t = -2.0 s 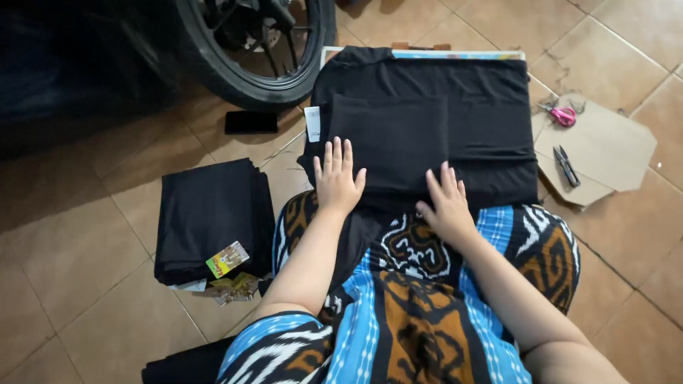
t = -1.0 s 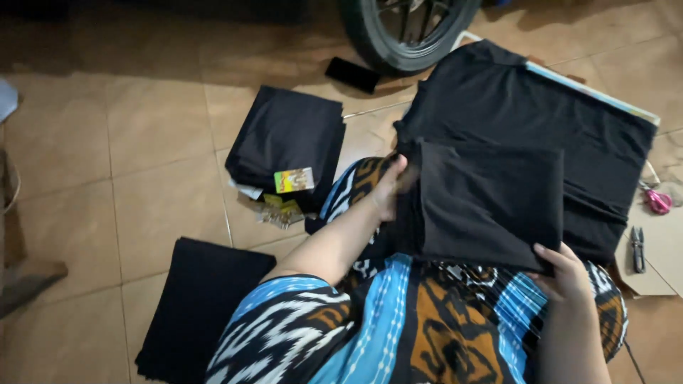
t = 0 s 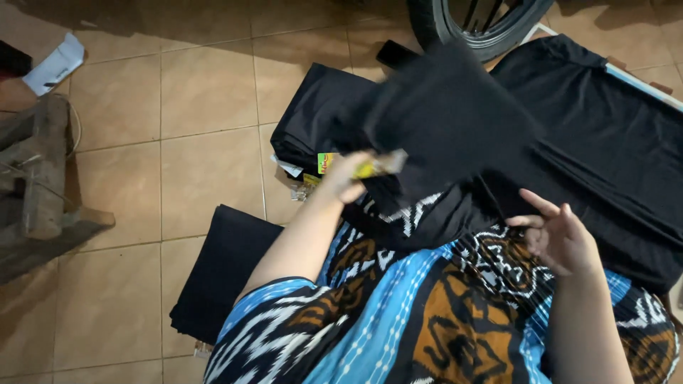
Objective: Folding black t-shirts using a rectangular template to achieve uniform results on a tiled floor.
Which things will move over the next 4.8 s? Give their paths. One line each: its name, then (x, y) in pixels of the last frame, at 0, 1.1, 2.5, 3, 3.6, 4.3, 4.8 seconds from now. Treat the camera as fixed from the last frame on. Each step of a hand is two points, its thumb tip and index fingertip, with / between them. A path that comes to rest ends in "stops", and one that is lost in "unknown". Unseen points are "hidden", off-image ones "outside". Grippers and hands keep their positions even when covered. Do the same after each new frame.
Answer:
folded black t-shirt: (438, 123) (337, 124) (337, 130) stops
black t-shirt with white barcode tag: (592, 149) (592, 149) (642, 170) (648, 161) (656, 142) (649, 144) (632, 159)
left hand: (362, 153)/(368, 165) (293, 145)/(292, 149) (431, 126)/(431, 129) (575, 122)/(574, 90) (589, 99)/(599, 62) (524, 179)/(540, 141) (492, 175)/(467, 178)
right hand: (566, 204)/(526, 195) (593, 228)/(572, 214) outside outside outside outside (675, 275)/(654, 284)

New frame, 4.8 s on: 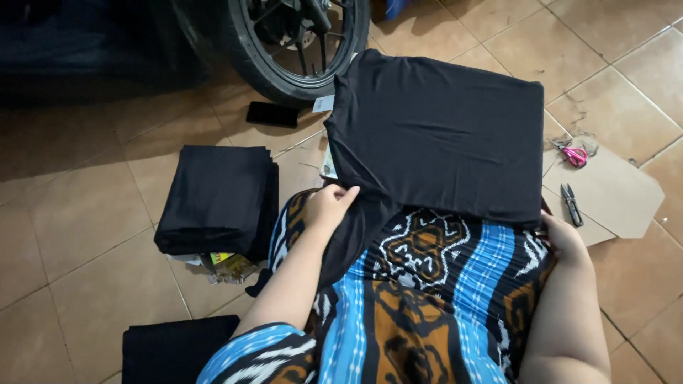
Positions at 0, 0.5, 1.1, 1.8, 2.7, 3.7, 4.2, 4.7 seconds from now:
black t-shirt with white barcode tag: (438, 141) (439, 141) (433, 140) (438, 137) (442, 134) (413, 146) (395, 140) (388, 133)
black thread snips: (572, 206) (572, 206) (572, 206) (572, 206) (572, 206) (571, 214) (596, 213) hidden
left hand: (355, 190)/(342, 199) (345, 183)/(350, 178) (349, 172)/(344, 177) (323, 178)/(322, 186) (323, 176)/(321, 183) (306, 156)/(308, 149) (303, 158)/(304, 159) (308, 158)/(311, 158)
right hand: (540, 209)/(533, 222) (567, 210)/(563, 213) (560, 210)/(556, 212) (567, 214)/(563, 215) (557, 225)/(559, 229) (563, 233)/(588, 223) (596, 216)/(591, 218) (457, 138)/(455, 122)

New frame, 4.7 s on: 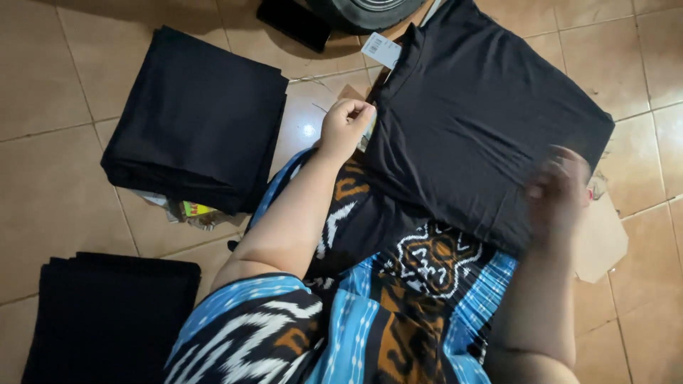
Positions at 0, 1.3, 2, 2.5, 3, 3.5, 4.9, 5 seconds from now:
black thread snips: hidden (402, 128) (404, 130) (404, 130) (404, 131) (424, 118) (399, 108) (393, 114)
left hand: (370, 111)/(370, 112) (374, 112)/(372, 115) (372, 112)/(373, 119) (370, 112)/(373, 118) (368, 109)/(371, 117) (358, 111)/(349, 92) (378, 126)/(381, 109) (379, 127)/(380, 111)
right hand: (558, 168)/(561, 148) (389, 129)/(403, 120) (391, 131)/(404, 120) (391, 132)/(404, 121) (392, 132)/(407, 121) (418, 125)/(427, 117) (404, 119)/(392, 91) (394, 118)/(381, 93)

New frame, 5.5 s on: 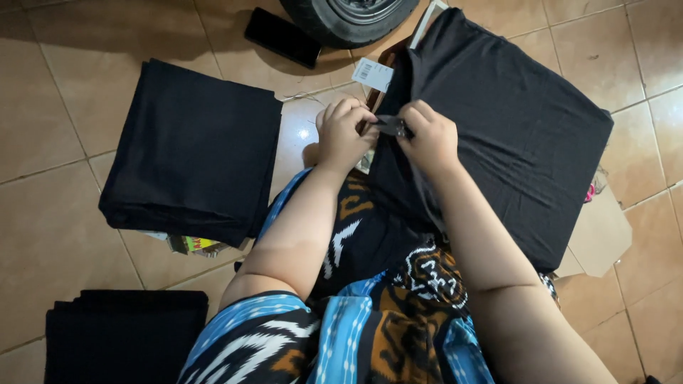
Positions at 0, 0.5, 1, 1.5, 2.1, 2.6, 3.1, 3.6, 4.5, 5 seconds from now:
black t-shirt with white barcode tag: (498, 137) (502, 139) (506, 145) (505, 146) (508, 147) (507, 146) (508, 147) (508, 146) (497, 142) (501, 144)
black thread snips: (388, 126) (379, 159) (381, 163) (383, 163) (385, 163) (386, 163) (386, 163) (386, 162) (381, 154) (382, 157)
left hand: (378, 127)/(374, 123) (371, 129)/(378, 122) (393, 135)/(388, 107) (395, 125)/(393, 122) (366, 102)/(364, 103) (390, 117)/(385, 116) (362, 100)/(363, 91) (379, 122)/(376, 120) (374, 112)/(373, 116) (390, 129)/(384, 119)
right hand: (395, 132)/(401, 122) (397, 162)/(384, 139) (395, 164)/(386, 146) (396, 163)/(388, 150) (396, 161)/(389, 150) (397, 160)/(388, 150) (398, 160)/(389, 150) (399, 158)/(389, 145) (398, 146)/(388, 137) (401, 143)/(385, 138)

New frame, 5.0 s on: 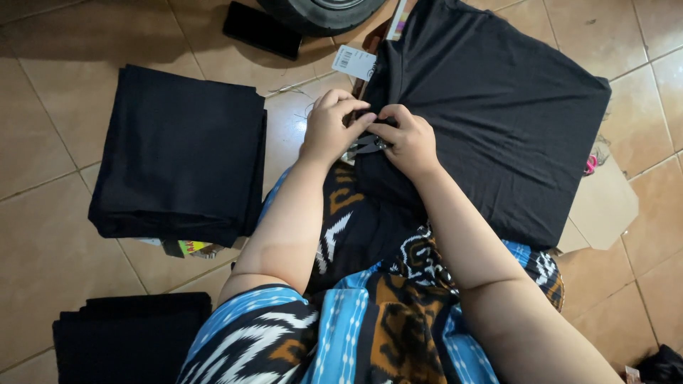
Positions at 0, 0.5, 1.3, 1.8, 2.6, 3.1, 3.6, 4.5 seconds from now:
black thread snips: (368, 146) (370, 149) (387, 110) hidden hidden hidden hidden (406, 96)
left hand: (373, 117)/(366, 106) (363, 110)/(361, 113) (363, 100)/(359, 102) (366, 103)/(358, 106) (367, 106)/(359, 109) (365, 103)/(358, 108) (358, 101)/(352, 105) (327, 99)/(325, 68)
right hand: (386, 129)/(369, 126) (384, 131)/(368, 129) (385, 120)/(399, 110) (378, 117)/(391, 109) (380, 118)/(397, 108) (376, 119)/(391, 110) (378, 124)/(393, 114) (406, 107)/(414, 102)

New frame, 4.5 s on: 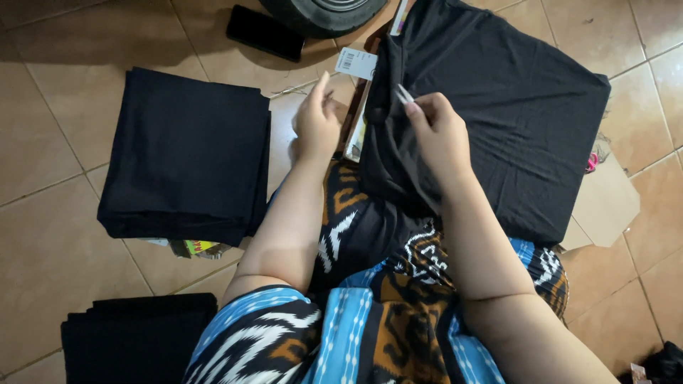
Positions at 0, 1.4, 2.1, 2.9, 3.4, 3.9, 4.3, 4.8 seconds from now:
black t-shirt with white barcode tag: (489, 121) (500, 135) (495, 133) (498, 137) (497, 145) (503, 153) (543, 159) (479, 141)
black thread snips: (408, 99) (454, 127) (455, 125) (611, 230) (595, 244) (580, 256) (618, 251) (559, 119)
left hand: (330, 103)/(328, 73) (373, 101)/(365, 104) (367, 96)/(353, 116) (358, 157)/(331, 178) (378, 152)/(347, 144) (381, 160)/(354, 141) (385, 146)/(378, 105) (446, 71)/(444, 37)
right hand: (408, 109)/(416, 105) (478, 115)/(447, 111) (480, 115)/(448, 110) (597, 227)/(586, 221) (541, 234)/(536, 230) (554, 243)/(568, 245) (614, 251)/(601, 241) (559, 132)/(571, 110)

